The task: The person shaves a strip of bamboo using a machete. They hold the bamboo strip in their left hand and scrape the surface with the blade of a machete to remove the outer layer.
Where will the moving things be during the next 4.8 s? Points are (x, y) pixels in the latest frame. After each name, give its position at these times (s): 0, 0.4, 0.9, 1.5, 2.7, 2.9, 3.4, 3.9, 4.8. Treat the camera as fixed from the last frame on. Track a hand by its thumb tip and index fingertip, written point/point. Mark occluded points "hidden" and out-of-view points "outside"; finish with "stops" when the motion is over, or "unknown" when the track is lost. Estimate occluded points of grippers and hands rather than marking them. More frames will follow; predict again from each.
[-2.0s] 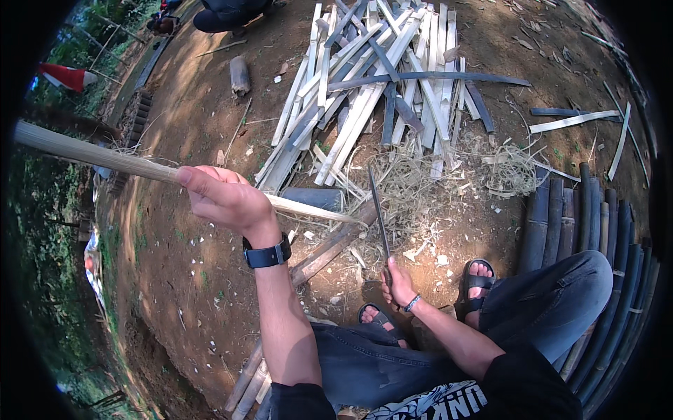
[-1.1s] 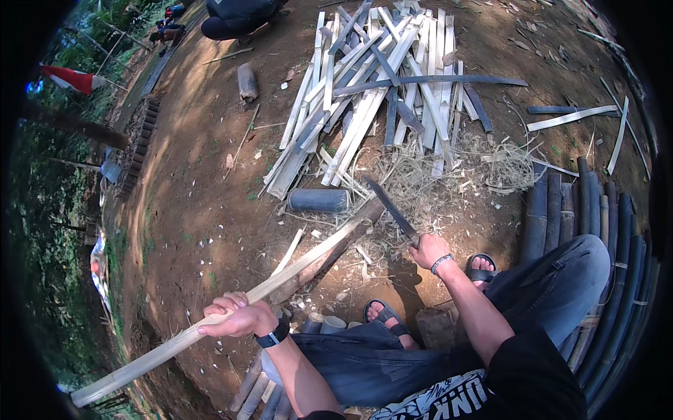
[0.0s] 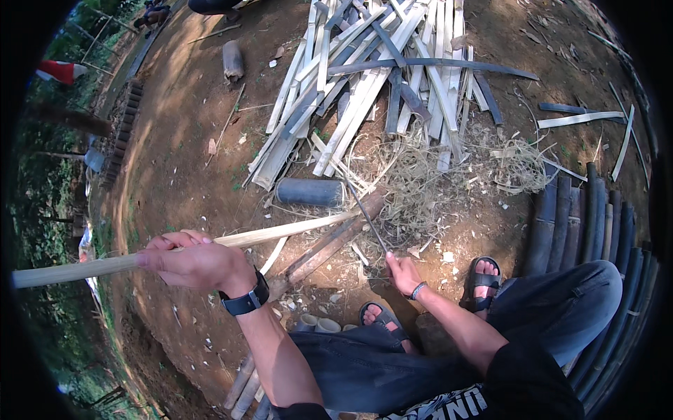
long bamboo strip: (231, 241) (235, 228) (231, 235) (230, 232) (234, 236) (242, 236) (237, 225) (241, 225) (233, 244)
machete: (369, 222) (372, 232) (379, 214) (372, 231) (428, 206) (398, 211) (375, 198) (369, 237) (372, 225)
left hand: (132, 265)/(172, 249) (132, 240)/(179, 236) (130, 249)/(174, 244) (130, 244)/(173, 232) (137, 255)/(179, 235) (137, 258)/(177, 235) (129, 245)/(172, 224) (132, 248)/(177, 227) (133, 273)/(174, 249)
right hand: (388, 256)/(393, 277) (390, 259)/(399, 280) (398, 250)/(395, 276) (389, 250)/(398, 275) (461, 238)/(466, 228) (426, 251)/(437, 247) (392, 259)/(395, 259) (389, 270)/(391, 272) (385, 266)/(389, 277)

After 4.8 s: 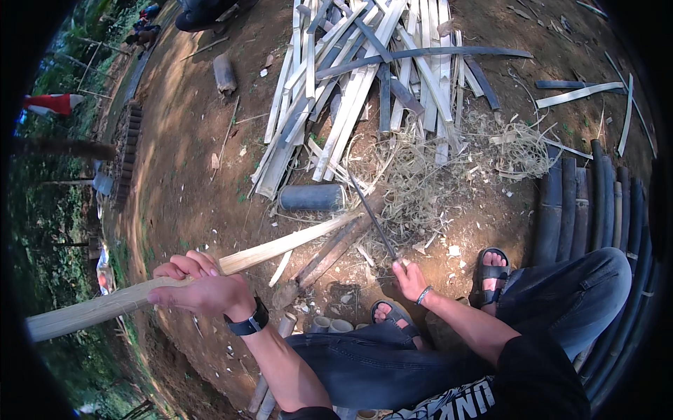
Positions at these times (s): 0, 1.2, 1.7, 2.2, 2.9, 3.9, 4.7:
long bamboo strip: (231, 264) (227, 260) (229, 257) (221, 266) (167, 308) (224, 316) (239, 388)
machete: (376, 225) (378, 237) (379, 231) (382, 218) (398, 224) (425, 195) (434, 269)
left hand: (145, 299)/(180, 273) (141, 281)/(180, 262) (144, 279)/(185, 259) (146, 284)/(186, 260) (167, 324)/(201, 285) (141, 336)/(171, 326) (143, 392)/(155, 389)
right hand: (392, 264)/(398, 274) (390, 265)/(402, 276) (396, 265)/(406, 277) (398, 269)/(406, 283) (414, 265)/(433, 268) (441, 238)/(452, 236) (535, 234)/(529, 206)

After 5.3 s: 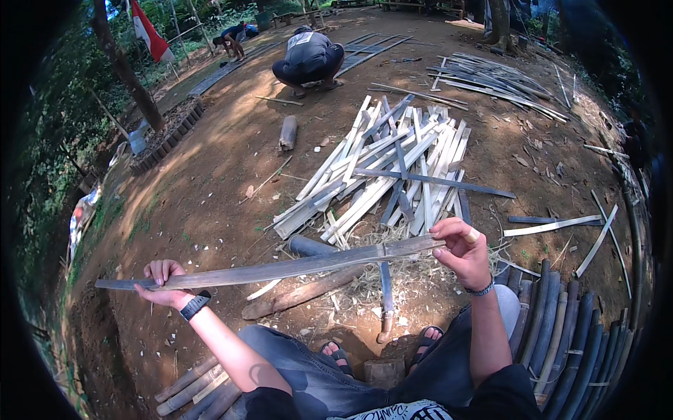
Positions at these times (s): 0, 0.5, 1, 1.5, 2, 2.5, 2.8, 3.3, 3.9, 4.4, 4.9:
long bamboo strip: (271, 271) (266, 285) (271, 291) (264, 290) (216, 259) (211, 262) (213, 256) (194, 267) (207, 251) (202, 251) (257, 255)
machete: (387, 297) (387, 297) (387, 297) (387, 297) (387, 297) (375, 296) (387, 285) (386, 266) (379, 266) (336, 272) (347, 274)
left hand: (133, 282)/(147, 274) (130, 296)/(142, 285) (129, 297)/(140, 286) (116, 287)/(132, 288) (137, 267)/(156, 271) (138, 276)/(155, 277) (147, 259)/(170, 262) (199, 251)/(218, 262) (232, 240)/(243, 246) (207, 238)/(224, 254) (211, 232)/(226, 251)
right hand: (437, 254)/(440, 238) (431, 273)/(433, 251) (429, 281)/(427, 262) (424, 271)/(418, 260) (393, 305)/(408, 307) (380, 322)/(393, 318) (396, 296)/(397, 298) (412, 293)/(424, 289) (399, 298)/(408, 298) (343, 307)/(344, 322) (347, 309)/(346, 329)

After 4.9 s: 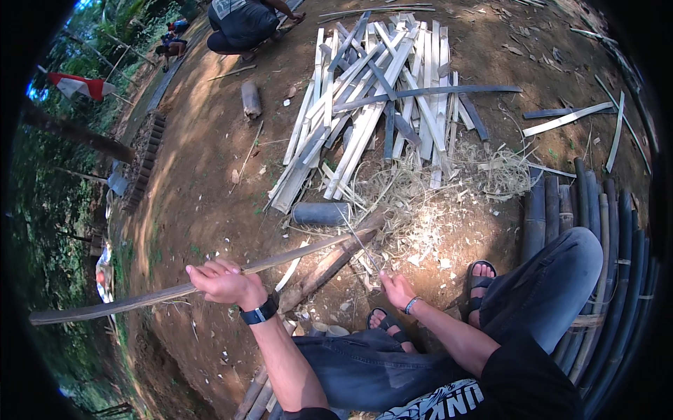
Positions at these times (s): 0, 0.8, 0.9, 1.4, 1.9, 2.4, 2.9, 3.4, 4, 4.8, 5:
machete: (366, 252) (379, 241) (363, 238) (356, 240) (382, 240) (377, 239) (365, 240) (355, 239) (357, 239) (366, 239) (376, 234)
left hand: (185, 269)/(211, 282) (184, 271)/(209, 281) (185, 267)/(210, 277) (189, 270)/(215, 280) (188, 270)/(215, 282) (183, 274)/(207, 283) (179, 273)/(204, 283) (177, 271)/(202, 271) stops
right hand: (381, 272)/(387, 293) (379, 264)/(385, 289) (377, 267)/(386, 288) (366, 271)/(374, 294) (372, 273)/(381, 295) (382, 267)/(388, 288) (371, 271)/(379, 289) (361, 273)/(373, 292) (368, 269)/(381, 288) (371, 270)/(381, 288) (377, 264)/(381, 289)

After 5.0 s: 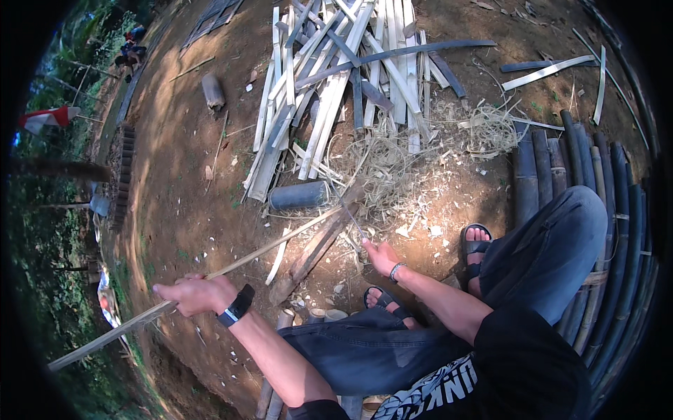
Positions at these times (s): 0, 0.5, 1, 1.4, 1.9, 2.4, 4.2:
long bamboo strip: (219, 273) (220, 269) (220, 268) (221, 269) (216, 252) (215, 248) (214, 243)
left hand: (152, 285)/(179, 283) (153, 282)/(183, 283) (152, 280)/(182, 284) (150, 281)/(177, 280) (147, 255)/(172, 257) (142, 275)/(172, 262) (141, 268)/(174, 255)
right hand: (362, 241)/(371, 266) (370, 234)/(380, 258) (374, 233)/(384, 257) (370, 237)/(380, 258) (363, 236)/(373, 255) (355, 243)/(367, 261) (364, 230)/(375, 255)

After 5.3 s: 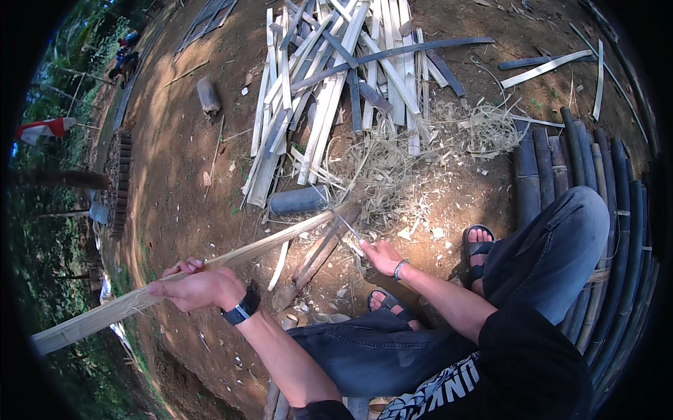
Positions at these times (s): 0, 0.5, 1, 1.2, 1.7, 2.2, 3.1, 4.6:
long bamboo strip: (219, 262) (214, 270) (216, 267) (211, 269) (213, 270) (217, 263) (185, 345) (227, 365)
machete: (341, 218) (345, 214) (359, 219) (323, 219) (351, 215) (360, 206) (294, 254) (318, 245)
left hand: (146, 296)/(179, 279) (144, 295)/(179, 279) (147, 296)/(181, 280) (145, 297)/(177, 281) (147, 295)/(180, 279) (149, 294)/(182, 275) (115, 388)/(148, 372) outside/(185, 414)
right hand: (363, 238)/(378, 263) (359, 237)/(373, 260) (361, 243)/(373, 262) (349, 245)/(365, 263) (366, 234)/(378, 256) (369, 224)/(383, 252) (332, 287)/(356, 303) (346, 276)/(361, 303)

